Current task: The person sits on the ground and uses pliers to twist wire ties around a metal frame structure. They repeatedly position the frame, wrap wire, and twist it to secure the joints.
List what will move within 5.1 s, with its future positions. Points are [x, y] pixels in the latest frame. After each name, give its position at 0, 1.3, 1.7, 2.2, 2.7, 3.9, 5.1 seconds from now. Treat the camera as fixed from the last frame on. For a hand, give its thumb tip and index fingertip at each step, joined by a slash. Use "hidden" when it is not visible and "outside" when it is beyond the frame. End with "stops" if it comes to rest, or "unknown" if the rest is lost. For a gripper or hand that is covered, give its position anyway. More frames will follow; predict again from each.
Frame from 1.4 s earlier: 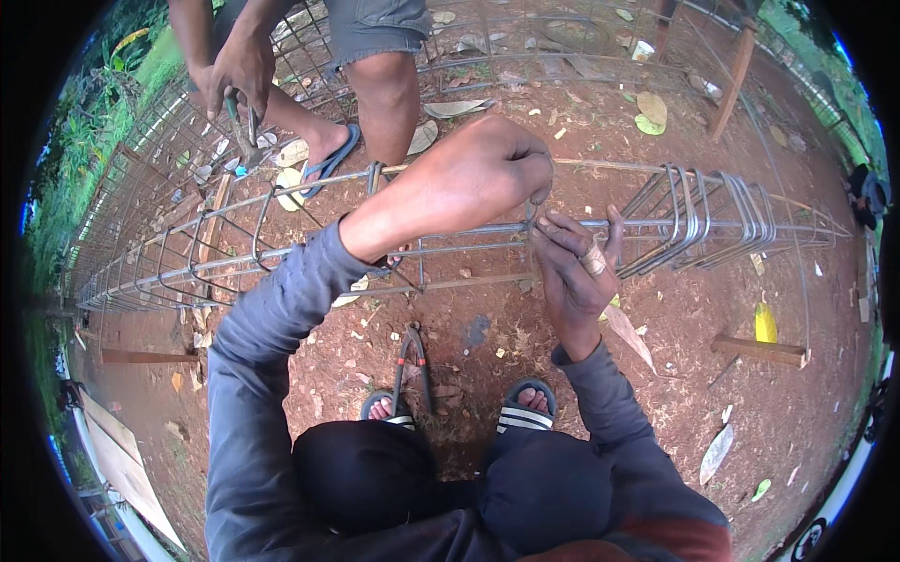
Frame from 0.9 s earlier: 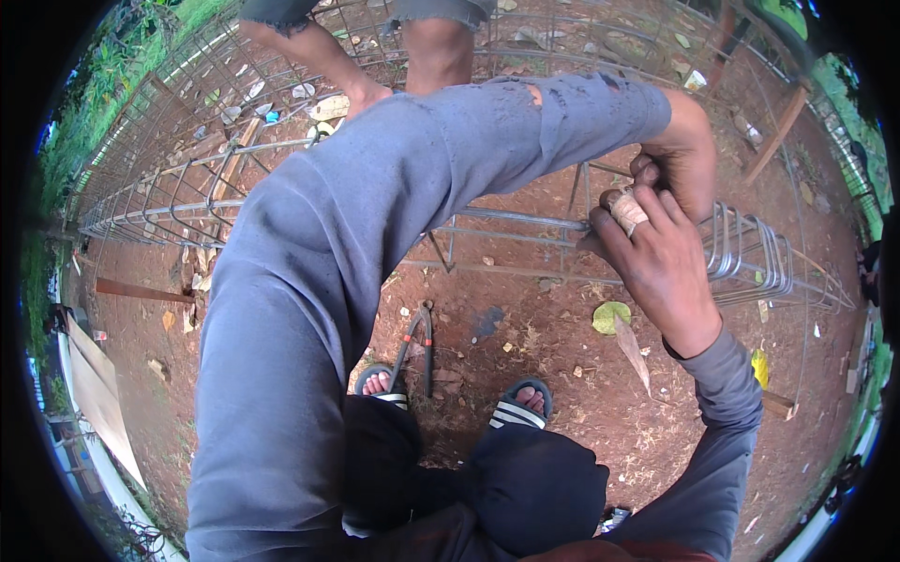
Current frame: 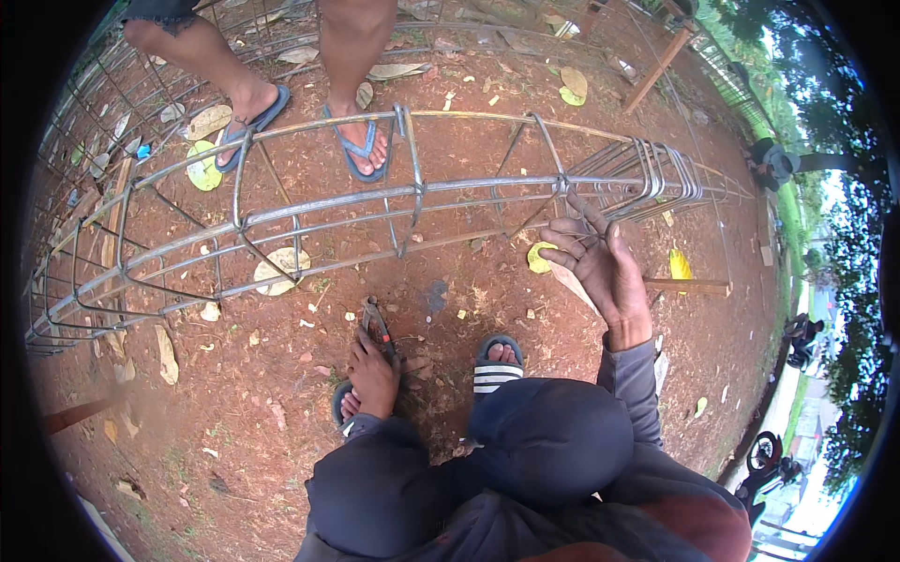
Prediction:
pliers with black and orange handles: [377, 334] [363, 329] [364, 337] [497, 348] [582, 296] [583, 267] [543, 272]
thin tie wire: [565, 204] [598, 198] [571, 228] [529, 245] [514, 252] [528, 243] [539, 237]
left hand: [397, 356]/[356, 328] [372, 353]/[347, 325] [374, 354]/[354, 341] [526, 385]/[506, 374] [602, 373]/[576, 289] [567, 336]/[578, 264] [564, 336]/[536, 309]
right hand: [609, 220]/[569, 200] [620, 217]/[626, 207] [583, 257]/[593, 247] [540, 266]/[540, 284] [520, 286]/[508, 297] [539, 267]/[535, 278] [548, 276]/[505, 279]

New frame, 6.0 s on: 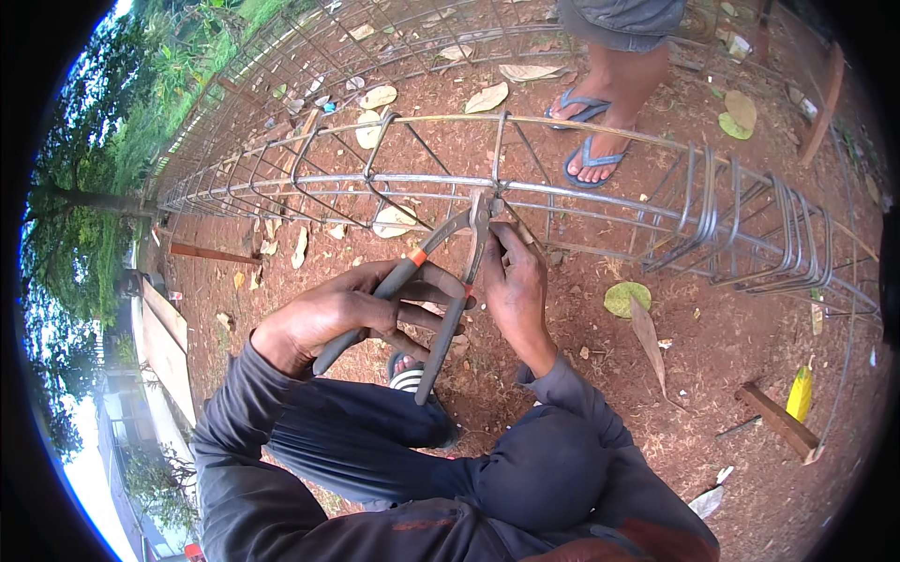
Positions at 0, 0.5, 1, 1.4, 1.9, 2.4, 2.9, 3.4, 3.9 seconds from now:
pliers with black and orange handles: [442, 274] [458, 283] [471, 280] [493, 279] [474, 302] [482, 279] [494, 297] [472, 300] [436, 269]
thin tie wire: [498, 218] [502, 245] [508, 246] [522, 256] [510, 271] hidden hidden hidden hidden
left hand: [380, 337]/[444, 289] [390, 361]/[483, 299] [397, 350]/[524, 282] [444, 349]/[542, 290] [464, 350]/[483, 318] [480, 322]/[464, 280] [485, 344]/[474, 316] [422, 339]/[474, 332] [393, 333]/[380, 307]
right hand: [485, 237]/[486, 231] [486, 275]/[468, 298] [487, 316]/[483, 317] [515, 338]/[500, 299] [497, 300]/[485, 300] [467, 243]/[469, 250] [483, 222]/[490, 250] [531, 243]/[540, 246] [430, 270]/[416, 262]

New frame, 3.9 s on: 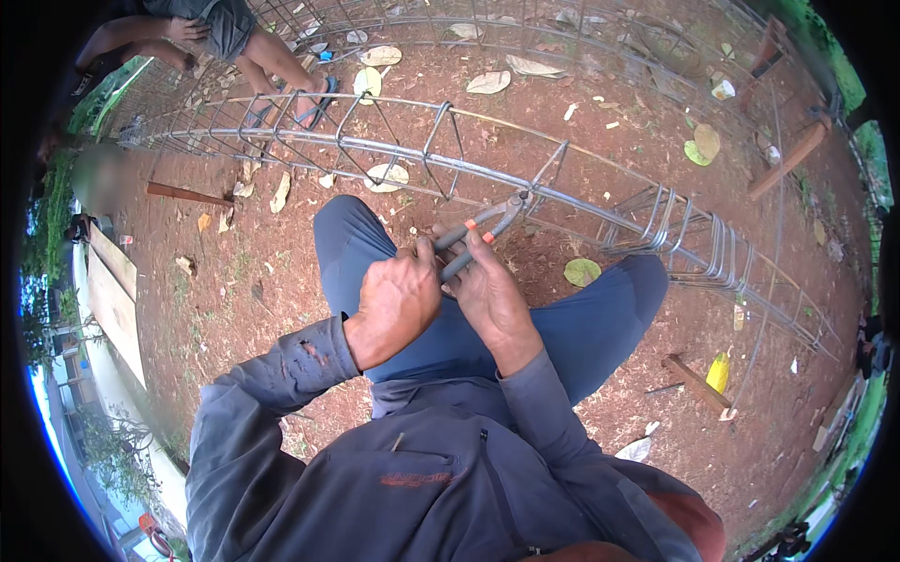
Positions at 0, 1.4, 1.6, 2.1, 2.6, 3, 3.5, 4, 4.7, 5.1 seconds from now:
pliers with black and orange handles: [475, 235] [467, 220] [459, 205] [447, 190] [480, 247] [491, 253] [444, 247] [463, 246] [455, 250] [455, 250]
thin tie wire: hidden [515, 231] [507, 227] [500, 217] [526, 226] [531, 233] [565, 250] [533, 261] [510, 280] [505, 283]
left hand: [430, 280]/[421, 258] [431, 227]/[418, 217] [432, 204]/[414, 200] [423, 200]/[413, 194] [470, 294]/[480, 287] [475, 303]/[501, 271] [410, 266]/[445, 237] [468, 251]/[482, 235] [497, 286]/[501, 281] [496, 286]/[497, 285]
right hand: [482, 237]/[454, 226] [515, 232]/[502, 228] [508, 225]/[496, 220] [499, 217]/[486, 211] [529, 230]/[515, 229] [537, 239]/[523, 240] [571, 250]/[556, 253] [538, 269]/[538, 262] [532, 295]/[523, 284] [526, 288]/[523, 269]

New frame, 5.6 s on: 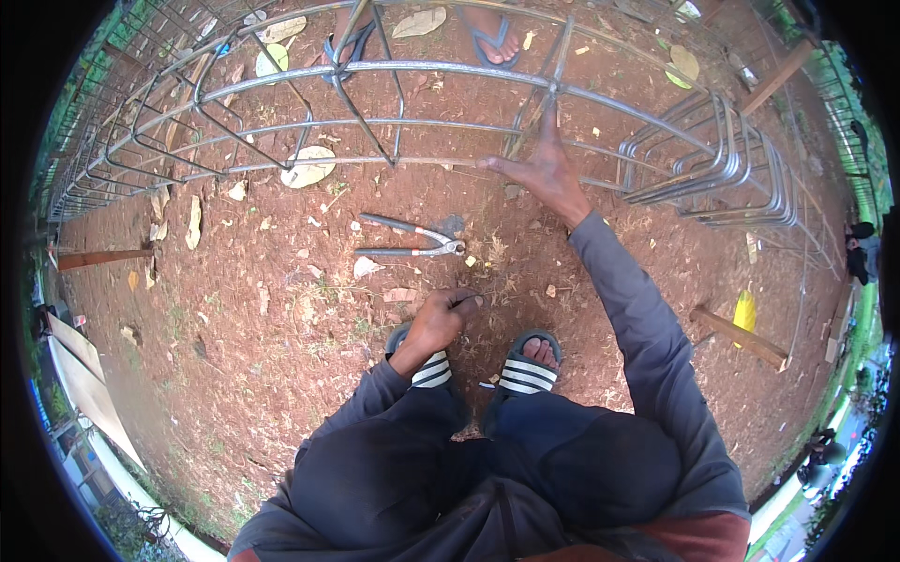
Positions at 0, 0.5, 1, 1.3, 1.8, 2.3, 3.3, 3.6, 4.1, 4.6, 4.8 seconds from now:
thin tie wire: [481, 296] [486, 256] [501, 215] [502, 201] [496, 201] [507, 171] [504, 178] stops
left hand: [479, 301]/[479, 299] [484, 261]/[489, 269] [497, 226]/[507, 231] [499, 211]/[510, 218] [494, 223]/[488, 224] [483, 174]/[494, 162] [492, 167]/[493, 163] [496, 162]/[495, 169] [492, 167]/[494, 179] [488, 167]/[480, 181] [484, 158]/[476, 167]
right hand: [482, 169]/[548, 92] [491, 173]/[533, 92] [533, 176]/[543, 153] [522, 164]/[520, 144] [509, 187]/[511, 172] [503, 183]/[513, 172] [502, 199]/[510, 189] [511, 197]/[515, 189] [511, 203]/[519, 193] [499, 190]/[505, 191] [512, 180]/[499, 185]

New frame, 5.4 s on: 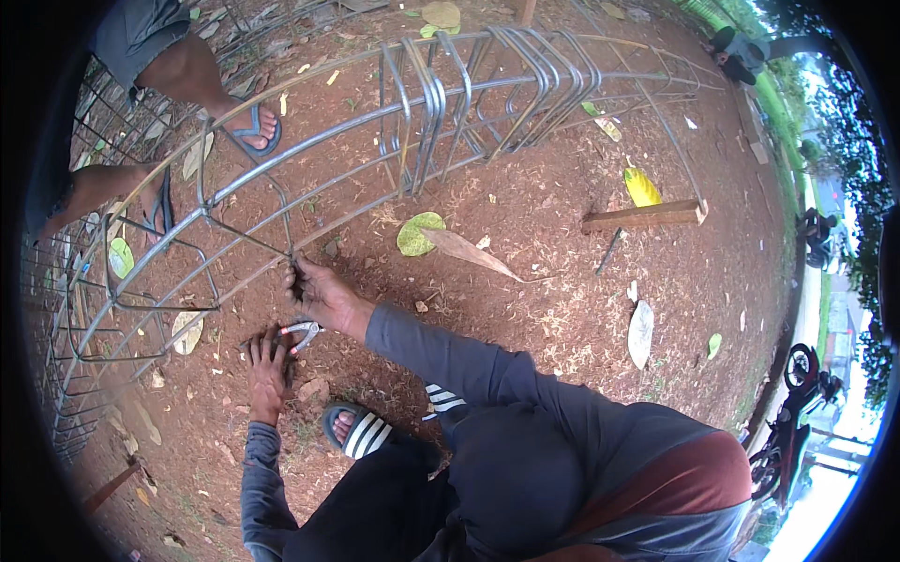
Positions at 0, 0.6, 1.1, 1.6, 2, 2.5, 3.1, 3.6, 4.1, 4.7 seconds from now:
pliers with black and orange handles: [285, 340] [317, 355] [334, 323] [330, 303] [331, 295] [329, 303] [320, 312] [311, 324] [304, 337] [301, 306]
thin tie wire: [292, 261] [330, 310] [325, 286] hidden hidden hidden hidden hidden hidden hidden
left hand: [292, 362]/[286, 335] [323, 360]/[333, 351] [336, 341]/[357, 315] [357, 307]/[373, 292] [357, 295]/[372, 288] [362, 311]/[380, 292] [364, 317]/[363, 318] [363, 355]/[362, 334] [332, 346]/[362, 348] [339, 329]/[321, 332]
right hand: [298, 253]/[289, 262] [337, 322]/[332, 326] [335, 302]/[346, 315] [329, 296]/[333, 297] [333, 293]/[334, 287] [331, 289]/[344, 285] [317, 308]/[324, 292] [295, 294]/[306, 303] [296, 294]/[307, 305] [288, 299]/[299, 300]

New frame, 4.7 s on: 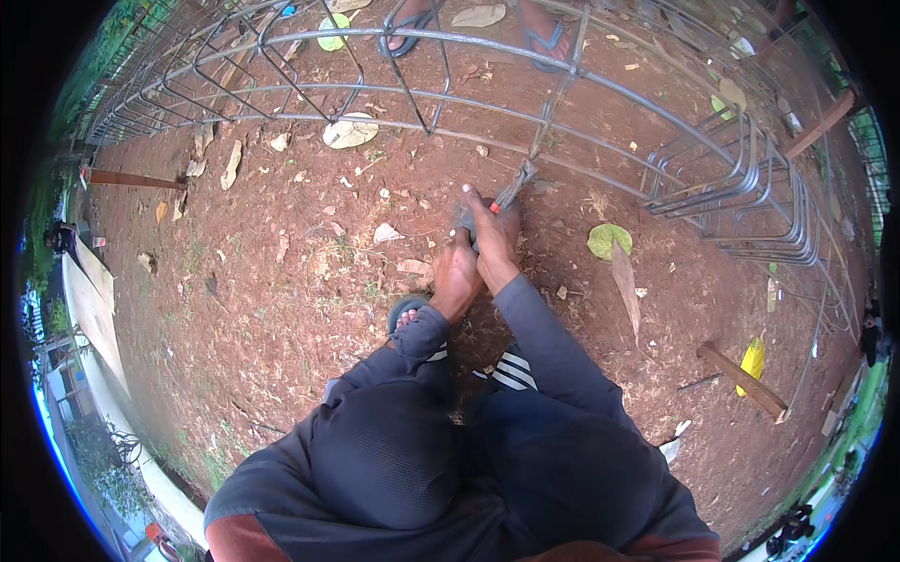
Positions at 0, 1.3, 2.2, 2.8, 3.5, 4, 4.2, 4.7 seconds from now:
pliers with black and orange handles: [494, 208] [480, 220] [519, 228] [541, 245] [566, 256] stops
bunch of steel stirrups: [714, 171] [714, 171] [714, 171] [714, 171] [714, 171] [714, 171] [707, 162] [694, 150]
bunch of steel stirrups: [780, 225] [780, 225] [780, 225] [780, 225] [769, 213] [806, 259] [818, 273] [806, 215]
left hand: [487, 251]/[468, 239] [462, 246]/[452, 262] [488, 230]/[503, 217] [503, 238]/[518, 224] [623, 349]/[620, 331] [773, 276]/[776, 254] [755, 163]/[761, 144] [706, 168]/[736, 94]
right hand: [475, 191]/[479, 201] [459, 189]/[449, 210] [542, 416]/[538, 413] [702, 322]/[729, 273] [768, 241]/[777, 151] [804, 271]/[823, 202] [796, 269]/[826, 185] [706, 194]/[732, 98]

